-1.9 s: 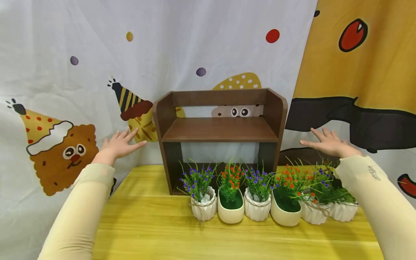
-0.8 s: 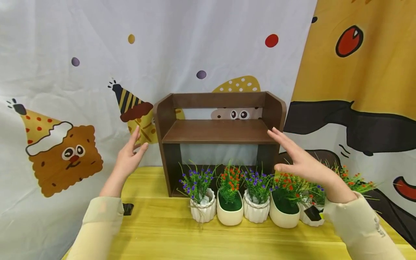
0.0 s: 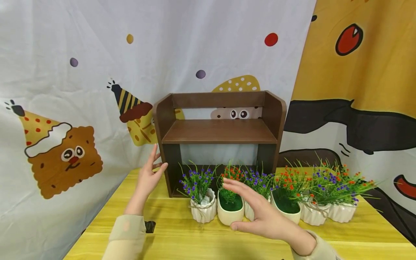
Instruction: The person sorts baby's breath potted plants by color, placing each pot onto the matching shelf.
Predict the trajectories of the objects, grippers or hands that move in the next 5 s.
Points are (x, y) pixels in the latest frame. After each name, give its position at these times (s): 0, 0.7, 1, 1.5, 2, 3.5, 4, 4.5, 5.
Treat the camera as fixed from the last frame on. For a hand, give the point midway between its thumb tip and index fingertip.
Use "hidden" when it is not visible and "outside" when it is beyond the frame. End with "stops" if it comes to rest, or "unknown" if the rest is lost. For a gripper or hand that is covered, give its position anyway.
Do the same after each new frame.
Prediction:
purple flowers in white ribbed pot: (203, 201) (203, 201) (203, 201) (203, 201) (199, 200) (196, 197) (195, 198) (194, 192) (191, 185)
right hand: (228, 206) (217, 212) (214, 212) (212, 210) (209, 209) (198, 196) (195, 197) (194, 190) (191, 184)

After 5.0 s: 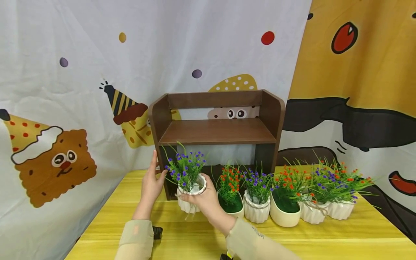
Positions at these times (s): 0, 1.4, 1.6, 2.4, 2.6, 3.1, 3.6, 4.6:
purple flowers in white ribbed pot: (190, 188) (194, 161) (193, 156) (190, 133) (190, 128) (189, 126) (186, 119) (183, 117)
right hand: (190, 186) (193, 157) (193, 153) (190, 129) (190, 125) (189, 122) (184, 117) (182, 113)

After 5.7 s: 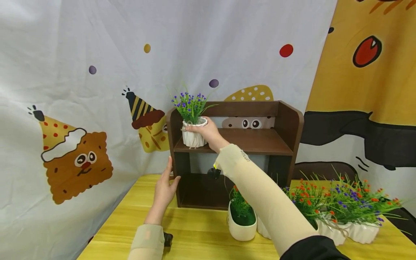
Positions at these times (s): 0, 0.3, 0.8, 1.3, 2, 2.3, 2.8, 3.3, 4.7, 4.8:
orange flowers in cream oval pot: (242, 216) (242, 216) (242, 216) (242, 216) (242, 216) (242, 216) (242, 216) (242, 216) (232, 214) (230, 213)
right hand: (193, 122) (193, 122) (193, 122) (202, 119) (233, 129) (246, 164) (264, 213) (262, 230) (238, 218) (235, 216)

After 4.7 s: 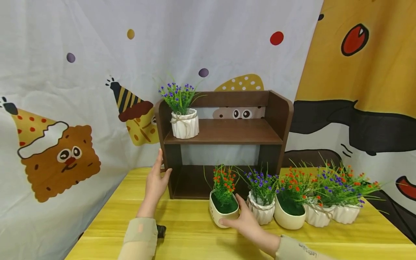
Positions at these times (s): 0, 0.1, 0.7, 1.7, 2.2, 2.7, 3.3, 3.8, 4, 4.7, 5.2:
orange flowers in cream oval pot: (224, 204) (221, 204) (220, 203) (220, 197) (215, 201) (208, 198) (202, 189) (198, 187) (197, 186) (193, 181) (196, 177)
right hand: (230, 207) (226, 206) (223, 205) (225, 198) (220, 202) (213, 198) (206, 189) (201, 187) (200, 186) (197, 182) (207, 177)

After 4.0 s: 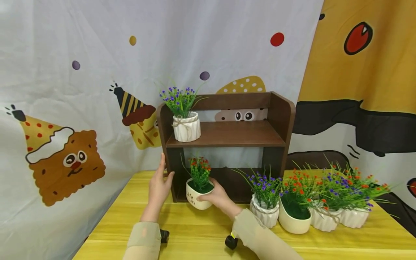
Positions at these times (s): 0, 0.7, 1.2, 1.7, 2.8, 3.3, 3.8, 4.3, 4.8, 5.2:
orange flowers in cream oval pot: (200, 188) (196, 184) (199, 180) (198, 179) stops
right hand: (203, 188) (200, 185) (210, 180) (209, 176) (212, 182) (213, 198) (230, 211) (262, 216) (279, 219) (278, 217)

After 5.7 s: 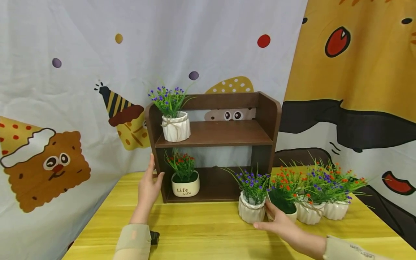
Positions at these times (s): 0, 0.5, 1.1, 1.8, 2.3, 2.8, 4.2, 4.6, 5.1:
purple flowers in white ribbed pot: (252, 202) (247, 202) (247, 201) (247, 201) (247, 200) (243, 195) (240, 166) (239, 159) (238, 142)
right hand: (262, 212) (257, 206) (253, 200) (248, 199) (247, 197) (243, 192) (239, 164) (237, 158) (237, 140)

